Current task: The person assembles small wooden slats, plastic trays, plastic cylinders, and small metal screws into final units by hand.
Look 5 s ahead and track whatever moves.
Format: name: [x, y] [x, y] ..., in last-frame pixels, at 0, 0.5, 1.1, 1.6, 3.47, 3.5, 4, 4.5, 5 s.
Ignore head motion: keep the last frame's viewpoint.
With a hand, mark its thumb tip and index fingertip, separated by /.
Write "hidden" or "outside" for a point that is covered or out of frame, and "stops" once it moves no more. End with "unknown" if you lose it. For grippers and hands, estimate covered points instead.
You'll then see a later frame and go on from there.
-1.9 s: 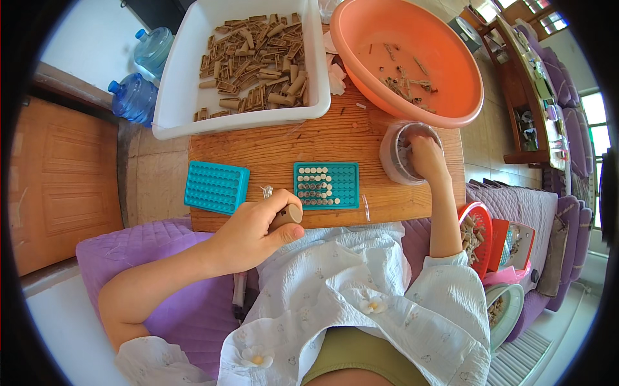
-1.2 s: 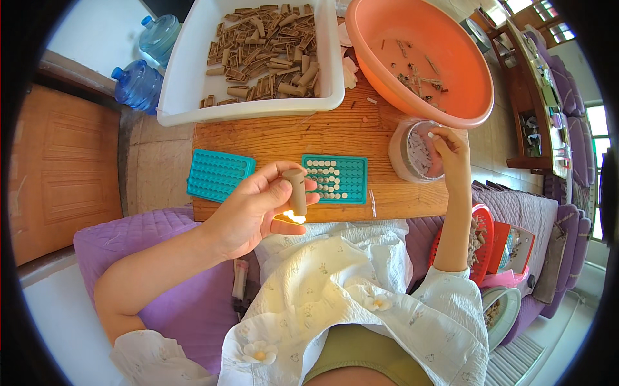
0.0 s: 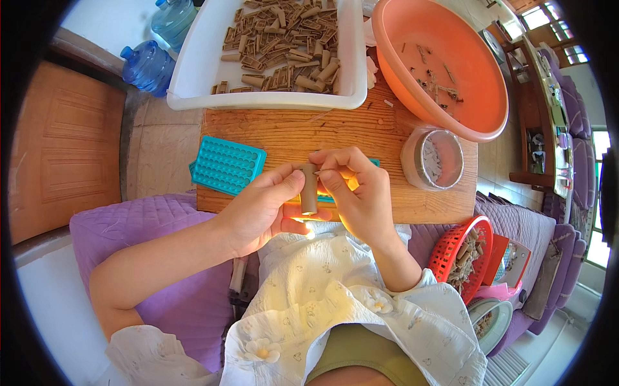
brown cork-shaped light unit: [309, 189] [303, 195] [436, 218] hidden hidden hidden hidden hidden hidden
left hand: [299, 167]/[318, 174] [299, 178]/[313, 182] [319, 166]/[325, 148] [270, 61]/[270, 54] [201, 101]/[204, 91] [200, 101]/[203, 90] [200, 106]/[205, 95] [201, 109]/[207, 98] [200, 110]/[205, 100]
right hand: [324, 172]/[327, 167] [314, 183]/[313, 182] [439, 234]/[443, 218] [492, 224]/[497, 205] [425, 77]/[434, 77] [424, 72]/[432, 72] [434, 33]/[431, 41] [425, 88]/[424, 84] [445, 58]/[444, 61]

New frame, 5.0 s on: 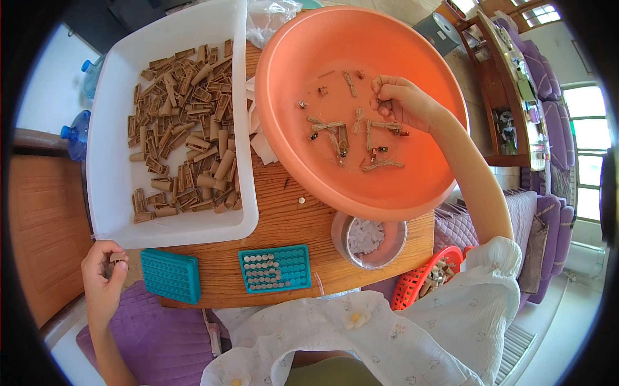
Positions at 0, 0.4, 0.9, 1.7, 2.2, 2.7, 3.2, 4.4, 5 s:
brown plastic half shell: [118, 258] [119, 258] [120, 258] [122, 258] [124, 257] [125, 258] [123, 260] hidden [174, 287]
bundled LED wire: hidden hidden [391, 98] [400, 51] hidden hidden hidden hidden hidden
left hand: [121, 263]/[120, 254] [122, 262]/[120, 254] [122, 263]/[121, 254] [125, 263]/[123, 257] [126, 264]/[125, 256] [126, 265]/[125, 256] [124, 269]/[122, 260] [67, 248]/[63, 240] [161, 274]/[169, 260]
right hand: [378, 92]/[378, 96] [383, 146]/[395, 141] [385, 85]/[387, 98] [397, 66]/[404, 68] [361, 143]/[368, 140] [389, 95]/[392, 102] [408, 115]/[407, 123] [519, 312]/[518, 299] [457, 208]/[454, 190]

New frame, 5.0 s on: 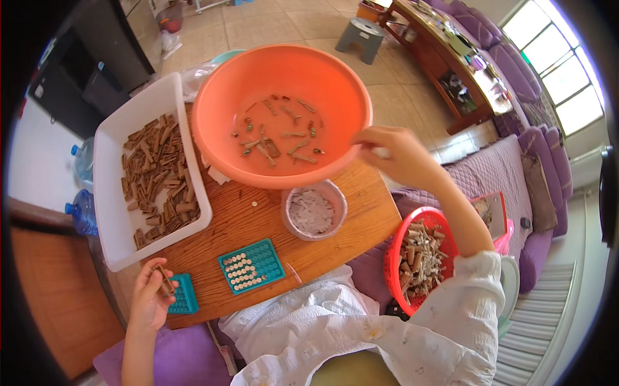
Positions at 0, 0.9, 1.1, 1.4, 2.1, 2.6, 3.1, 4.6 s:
brown plastic half shell: [165, 281] [183, 296] [179, 293] [176, 297] [178, 305] [174, 292] [172, 291] [190, 291]
circuit board with LED wire: hidden [215, 76] [191, 232] [186, 297] [190, 303] [180, 295] [170, 290] [192, 294]
left hand: [154, 268]/[160, 260] [174, 294]/[180, 276] [174, 297]/[177, 273] [185, 310]/[177, 282] [187, 318]/[177, 287] [182, 303]/[176, 277] [162, 297]/[162, 275] [192, 299]/[190, 281]
right hand: [370, 154]/[361, 141] [217, 88]/[217, 88] [193, 236]/[188, 223] [192, 302]/[190, 292] [195, 307]/[197, 303] [195, 305]/[185, 298] [195, 299]/[186, 278] [194, 297]/[189, 285]

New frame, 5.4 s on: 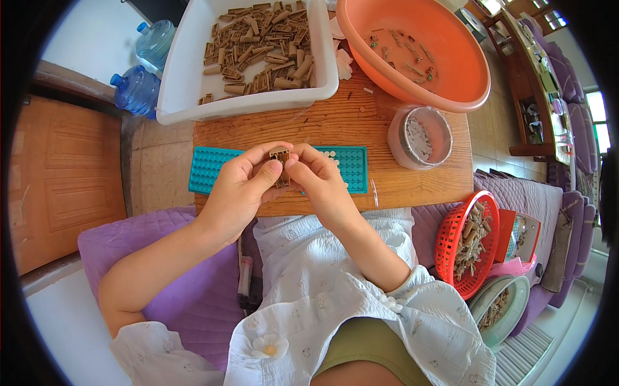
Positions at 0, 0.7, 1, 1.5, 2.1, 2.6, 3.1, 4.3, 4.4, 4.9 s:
brown plastic half shell: [280, 166] [291, 181] [291, 181] [297, 176] [296, 185] [301, 186] [295, 185] [294, 187] [295, 189] [304, 201]
circuit board with LED wire: [280, 161] [290, 175] [291, 170] [296, 177] [292, 183] [297, 187] [291, 184] [293, 185] [294, 187] [304, 201]
silver button battery: hidden hidden hidden [311, 176] [296, 190] [301, 193] [294, 190] hidden hidden hidden
silver button battery: hidden hidden hidden hidden hidden [330, 176] [298, 188] hidden hidden hidden
left hand: [278, 160]/[290, 148] [291, 179]/[302, 164] [294, 174]/[302, 160] [297, 186]/[304, 166] [291, 194]/[306, 178] [299, 199]/[306, 179] [293, 193]/[302, 180] [294, 194]/[302, 179] [292, 197]/[300, 183] [303, 214]/[311, 200]
right hand: [287, 164]/[278, 158] [350, 157]/[349, 149] [338, 156]/[335, 149] [315, 173]/[316, 167] [343, 162]/[342, 152] [331, 178]/[333, 167] [327, 192]/[325, 170] [305, 190]/[307, 182] [303, 196]/[305, 189] [310, 215]/[293, 175]

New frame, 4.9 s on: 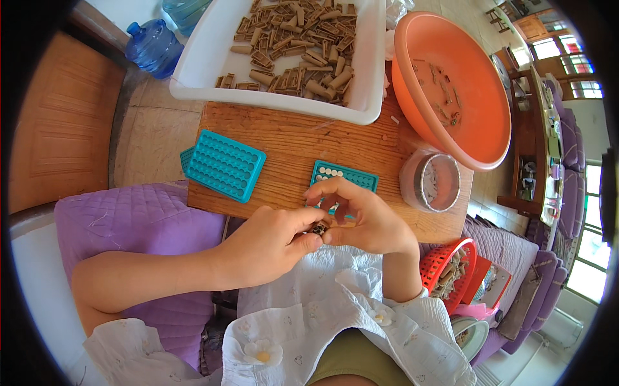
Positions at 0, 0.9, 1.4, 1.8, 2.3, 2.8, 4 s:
brown plastic half shell: [318, 229] [298, 175] [308, 150] [309, 161] [302, 158] [305, 165] [297, 167]
circuit board with LED wire: [318, 229] [299, 166] [311, 157] [316, 168] hidden hidden hidden
brown plastic half shell cover: hidden [287, 25] [349, 139] [324, 167] [311, 165] [312, 167] [304, 168]
left hand: [316, 243]/[325, 229] [298, 170]/[310, 161] [307, 162]/[316, 138] [314, 178]/[320, 143] [306, 178]/[311, 141] [321, 179]/[318, 158] [296, 143]/[310, 151]
right hand: [321, 245]/[312, 199] [295, 29]/[305, 34] [352, 152]/[349, 134] [316, 186]/[320, 165] [293, 184]/[301, 170] [277, 183]/[278, 175] [424, 173]/[425, 168]

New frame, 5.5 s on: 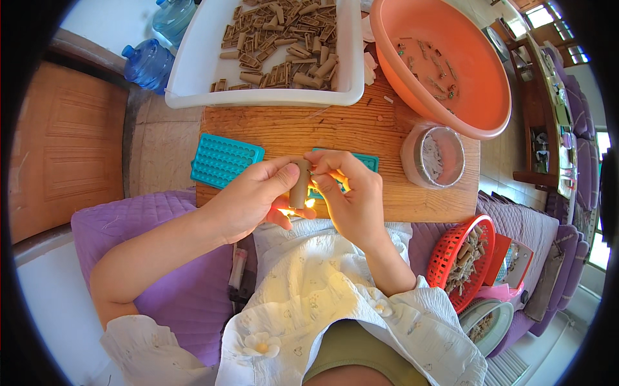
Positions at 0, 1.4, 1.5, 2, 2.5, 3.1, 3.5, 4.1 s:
brown plastic half shell: hidden hidden hidden [216, 63] [265, 174] [284, 182] [288, 197] [273, 161]
circuit board with LED wire: hidden hidden hidden hidden [452, 5] [306, 190] [308, 203] [276, 171]
left hand: [296, 163]/[313, 168] [246, 58]/[230, 66] [244, 63]/[232, 69] [226, 51]/[227, 52] [266, 154]/[292, 160] [295, 209]/[296, 167] [297, 228]/[297, 177] [282, 190]/[292, 143]
right hand: [319, 173]/[323, 171] [494, 159]/[495, 143] [471, 96]/[469, 84] [400, 43]/[403, 42] [451, 8]/[447, 5] [315, 196]/[322, 189] [311, 209]/[321, 204] [290, 201]/[285, 187]

